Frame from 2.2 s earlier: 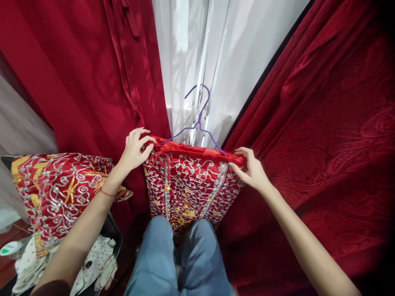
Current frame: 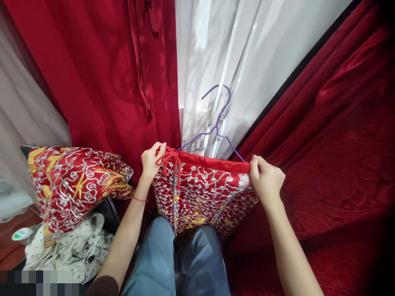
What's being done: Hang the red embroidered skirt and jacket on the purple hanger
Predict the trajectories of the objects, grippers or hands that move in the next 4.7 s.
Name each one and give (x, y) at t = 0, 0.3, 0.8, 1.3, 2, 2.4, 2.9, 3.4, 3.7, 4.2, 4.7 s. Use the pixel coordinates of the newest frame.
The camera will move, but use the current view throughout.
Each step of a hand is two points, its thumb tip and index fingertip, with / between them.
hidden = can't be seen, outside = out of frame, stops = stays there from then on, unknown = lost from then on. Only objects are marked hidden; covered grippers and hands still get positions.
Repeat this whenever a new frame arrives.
red embroidered skirt: (201, 191) (200, 195) (192, 206) (192, 206) (192, 206) (192, 206) (192, 206) (192, 206) (193, 200) (208, 202) (208, 203)
red and gold embroidered jacket: (74, 183) (74, 183) (74, 183) (48, 189) (80, 186) (114, 189) (116, 196) (116, 217) (117, 216) (156, 183) (150, 188)
left hand: (165, 144)/(164, 152) (161, 145)/(161, 141) (128, 184)/(141, 183) (39, 210)/(44, 197) (38, 220)/outside (49, 152)/(65, 158) (104, 110)/(97, 117) (163, 154)/(166, 146) (156, 158)/(163, 156) (198, 128)/(192, 132) (198, 138)/(191, 145)
right hand: (254, 158)/(252, 169) (257, 157)/(252, 162) (189, 188)/(184, 181) (84, 203)/(71, 180) (110, 135)/(103, 133) (127, 148)/(134, 153) (141, 165)/(156, 167) (200, 141)/(194, 142) (230, 141)/(229, 153) (206, 151)/(210, 156) (205, 160)/(202, 162)

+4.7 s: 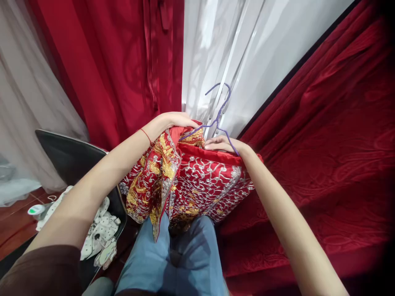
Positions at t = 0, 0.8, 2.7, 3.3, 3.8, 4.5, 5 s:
red and gold embroidered jacket: (156, 173) (153, 166) (164, 165) (170, 158) (172, 153) (173, 156) (178, 156)
purple hanger: (217, 121) (217, 122) (222, 112) (216, 119) (218, 114) hidden hidden
left hand: (200, 129)/(193, 136) (159, 141)/(154, 132) (236, 141)/(236, 136) (238, 137)/(229, 136) (231, 136)/(228, 138) unknown
right hand: (205, 148)/(202, 152) (204, 146)/(204, 150) (230, 148)/(228, 156) (243, 135)/(242, 141) (228, 147)/(227, 155) (242, 149)/(243, 148) (285, 171)/(279, 170)

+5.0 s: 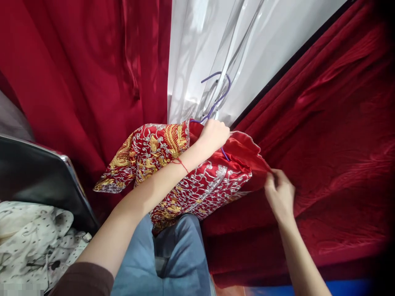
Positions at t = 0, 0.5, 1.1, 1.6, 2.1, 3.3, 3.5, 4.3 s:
red embroidered skirt: (204, 187) (204, 187) (213, 195) (216, 194) (181, 176) stops
red and gold embroidered jacket: (164, 156) (169, 159) (174, 162) (175, 161) (177, 170) (184, 163) stops
right hand: (273, 173)/(267, 170) (231, 176)/(240, 180) (264, 169)/(261, 180) (255, 182)/(248, 184) (235, 182)/(234, 180) (200, 213)/(197, 215) (187, 211)/(183, 210) (177, 204)/(177, 203)

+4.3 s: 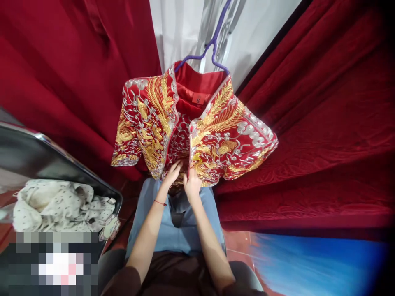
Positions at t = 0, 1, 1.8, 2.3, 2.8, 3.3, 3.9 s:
red and gold embroidered jacket: (188, 132) (189, 133) (193, 135) (197, 133) stops
left hand: (181, 167)/(184, 163) (197, 191)/(197, 188) (193, 186)/(194, 187) (156, 176)/(161, 175) (176, 191)/(176, 192) (117, 128)/(111, 116) (111, 92)/(119, 97)
right hand: (185, 173)/(185, 172) (243, 174)/(247, 168) (258, 181)/(255, 186) (185, 175)/(184, 173) (169, 182)/(171, 181) (181, 179)/(179, 179) (181, 179)/(180, 177)

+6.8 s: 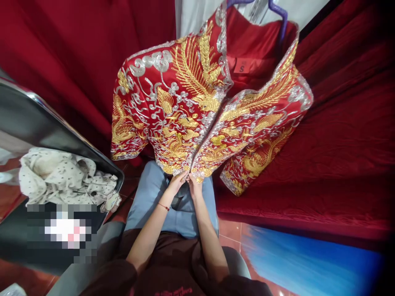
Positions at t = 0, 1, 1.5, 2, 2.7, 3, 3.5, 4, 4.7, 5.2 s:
right hand: (189, 174)/(192, 174) (191, 174)/(192, 171) (191, 174)/(192, 171) (189, 173)/(191, 169) (190, 173)/(195, 166) (193, 172)/(197, 166) (194, 173)/(194, 170) (191, 174)/(195, 167) unknown

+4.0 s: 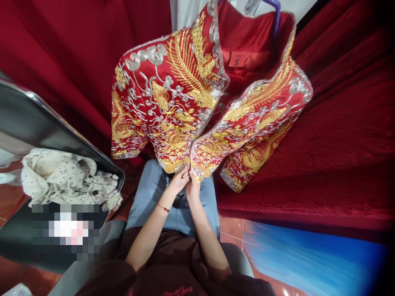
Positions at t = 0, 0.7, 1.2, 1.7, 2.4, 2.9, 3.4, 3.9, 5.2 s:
red and gold embroidered jacket: (209, 107) (209, 107) (208, 108) (208, 110) (208, 110) (208, 109) (207, 111) (207, 111) (203, 119)
left hand: (189, 165)/(184, 172) (192, 170)/(187, 177) (189, 171)/(185, 180) (187, 172)/(185, 171) (189, 174)/(188, 172) (188, 173)/(186, 169) (188, 172)/(187, 180) (195, 149)/(196, 150) (199, 150)/(196, 155)

